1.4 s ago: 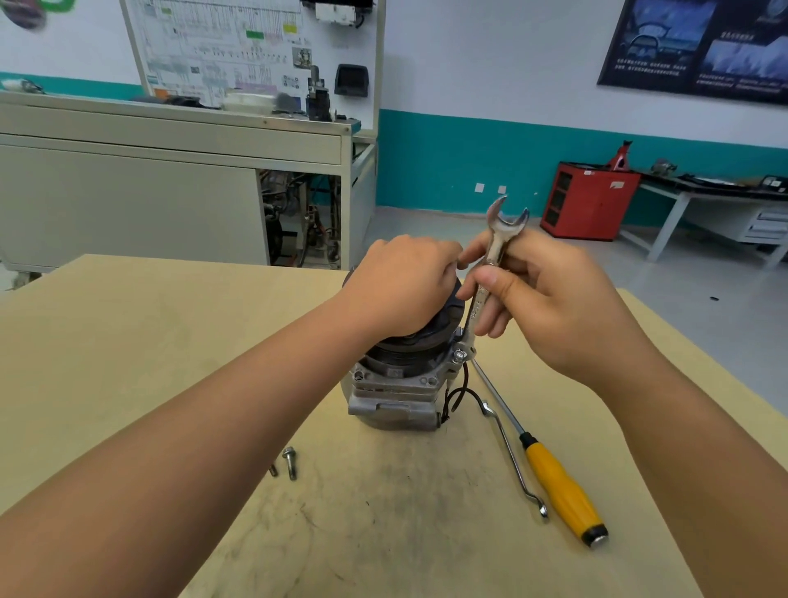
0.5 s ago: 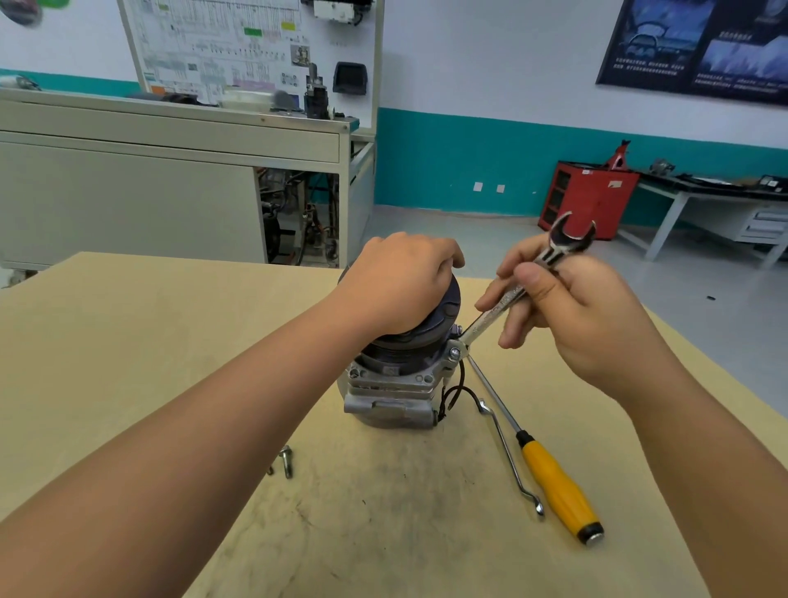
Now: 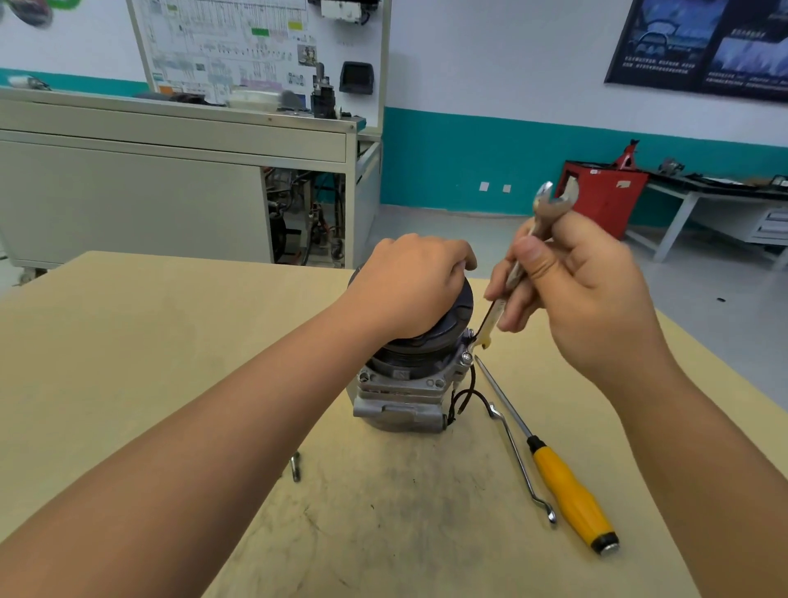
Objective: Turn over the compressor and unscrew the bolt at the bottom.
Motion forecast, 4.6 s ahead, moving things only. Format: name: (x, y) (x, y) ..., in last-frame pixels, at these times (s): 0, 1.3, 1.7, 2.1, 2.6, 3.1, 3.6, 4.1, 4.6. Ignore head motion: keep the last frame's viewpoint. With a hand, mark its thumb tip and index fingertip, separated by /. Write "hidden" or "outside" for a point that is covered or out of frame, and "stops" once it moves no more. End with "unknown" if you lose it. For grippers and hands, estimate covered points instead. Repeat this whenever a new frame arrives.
silver double open-end wrench: (516, 271) (515, 280) (485, 275) (531, 308) (513, 296) (534, 282) (542, 291) (548, 302) (523, 309)
left hand: (455, 250)/(468, 260) (456, 253)/(464, 269) (453, 260)/(448, 277) (456, 252)/(470, 257) stops
right hand: (515, 236)/(505, 253) (495, 265)/(491, 272) (474, 269)/(462, 276) (503, 304)/(490, 306) (481, 279)/(486, 298) (514, 256)/(512, 277) (540, 261)/(525, 276) (533, 282)/(520, 298) (489, 299)/(485, 316)

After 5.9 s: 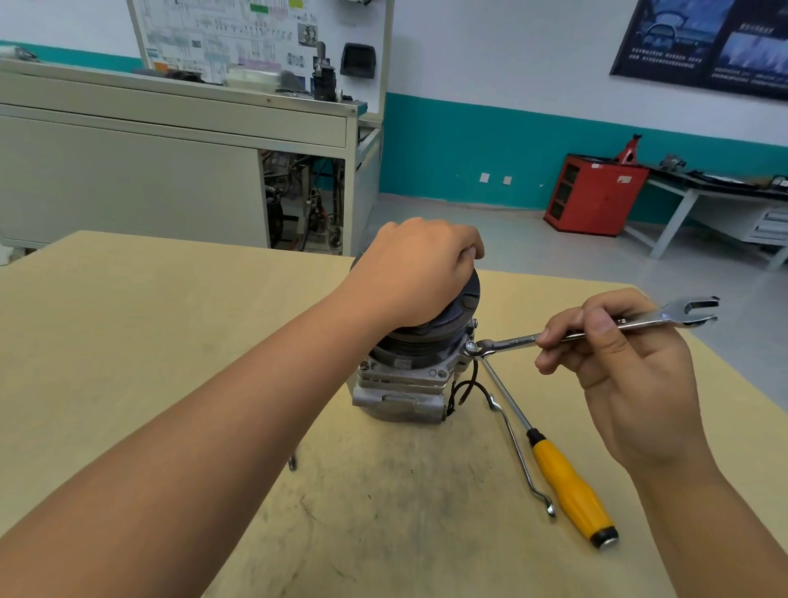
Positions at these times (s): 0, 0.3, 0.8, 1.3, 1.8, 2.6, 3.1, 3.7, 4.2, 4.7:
silver double open-end wrench: (589, 332) (580, 329) (545, 272) (528, 268) (520, 276) (513, 275) (509, 276) (541, 278) (557, 300) (568, 318)
right hand: (593, 298)/(573, 320) (589, 306)/(569, 315) (536, 252)/(515, 257) (508, 259)/(496, 272) (500, 274)/(486, 286) (491, 276)/(479, 282) (481, 274)/(476, 281) (519, 271)/(498, 290) (539, 294)/(506, 316) (546, 301)/(512, 327)

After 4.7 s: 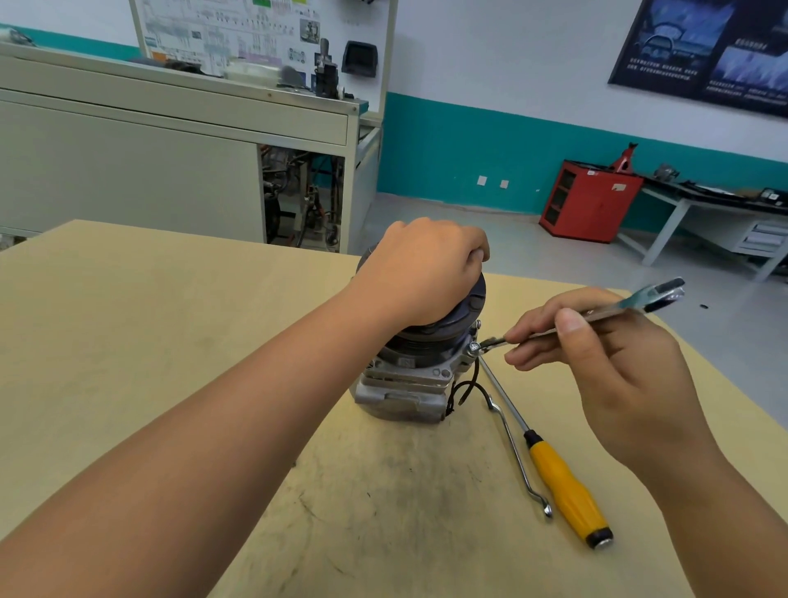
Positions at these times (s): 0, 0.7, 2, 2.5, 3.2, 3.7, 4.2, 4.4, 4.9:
silver double open-end wrench: (576, 321) (575, 344) (562, 312) (545, 279) (499, 270) (558, 304) (543, 275) (534, 272) (510, 270)
left hand: (472, 240)/(481, 246) (473, 237)/(482, 246) (473, 238)/(483, 245) (473, 239)/(483, 246) (475, 251)/(468, 261) (474, 239)/(482, 245) (475, 241)/(482, 247) (475, 240)/(479, 249) (477, 237)/(469, 257)
right hand: (555, 303)/(519, 329) (556, 335)/(526, 348) (523, 295)/(489, 324) (529, 271)/(513, 281) (484, 271)/(470, 268) (548, 284)/(509, 285) (518, 274)/(513, 272) (509, 270)/(497, 256) (508, 266)/(487, 272)

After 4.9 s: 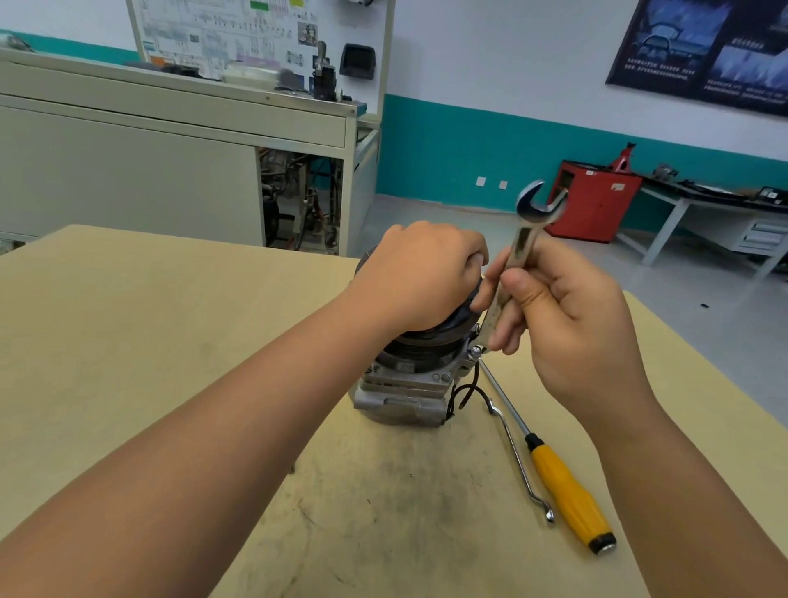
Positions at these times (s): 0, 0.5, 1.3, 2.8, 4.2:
silver double open-end wrench: (510, 274) (556, 300) (560, 294) (568, 318) (561, 309)
left hand: (476, 240)/(468, 260) (473, 243)/(480, 249) stops
right hand: (507, 269)/(486, 276) (553, 278)/(512, 283) (569, 268)/(582, 262) (567, 293)/(587, 281) (554, 281)/(544, 290)

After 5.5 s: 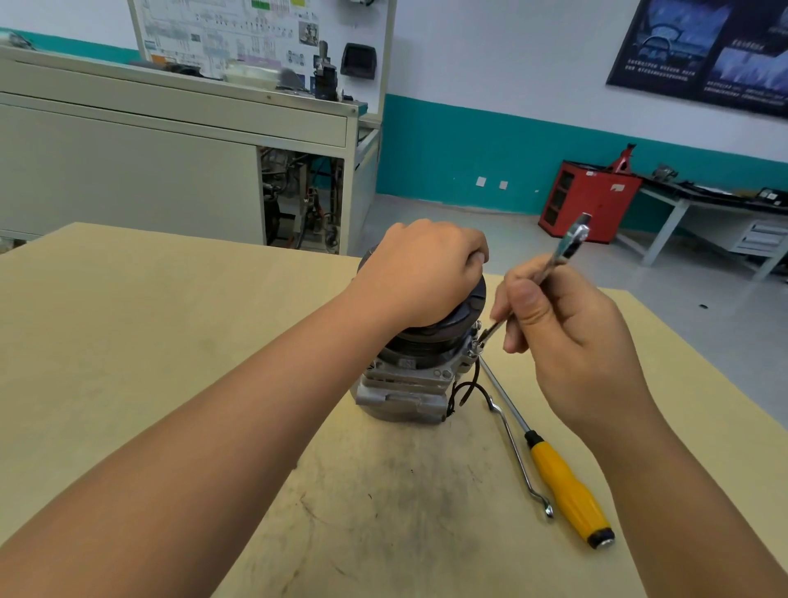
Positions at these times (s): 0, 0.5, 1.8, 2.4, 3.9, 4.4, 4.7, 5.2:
silver double open-end wrench: (529, 289) (555, 287) (548, 281) (564, 295) (554, 301) (533, 280) (560, 268) (550, 272)
right hand: (503, 274)/(495, 298) (552, 273)/(532, 270) (556, 262)/(523, 280) (539, 280)/(532, 294) (520, 286)/(493, 306) (500, 278)/(490, 271) (530, 263)/(514, 247) (519, 271)/(502, 259)

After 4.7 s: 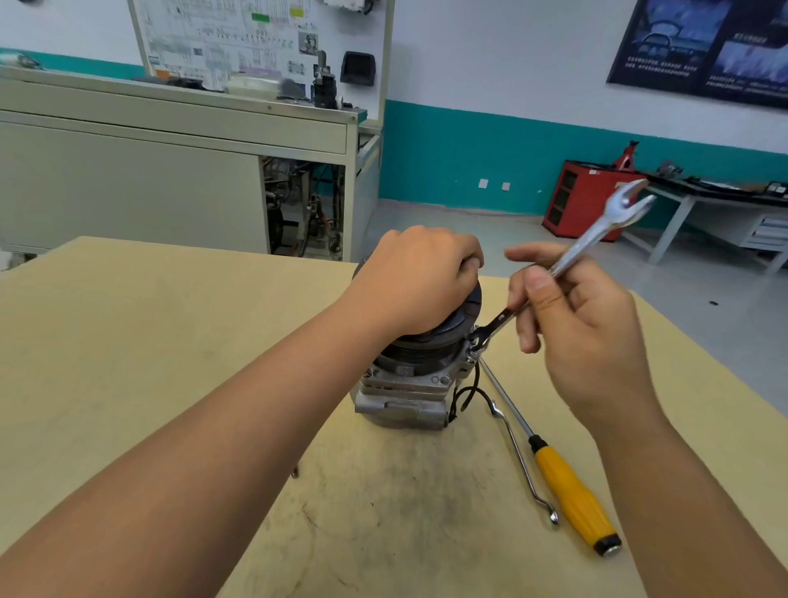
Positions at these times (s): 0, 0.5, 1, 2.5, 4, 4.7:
silver double open-end wrench: (555, 271) (545, 276) (551, 279) (531, 288) (552, 280) (611, 279)
left hand: (470, 247)/(475, 255) (470, 247)/(475, 255) (472, 248)/(478, 254) (472, 249)/(477, 257) (473, 250)/(479, 255) (503, 298)/(510, 300)
right hand: (525, 267)/(508, 252) (515, 275)/(496, 264) (528, 285)/(516, 289) (489, 283)/(484, 317) (517, 278)/(500, 298) (587, 266)/(557, 290)

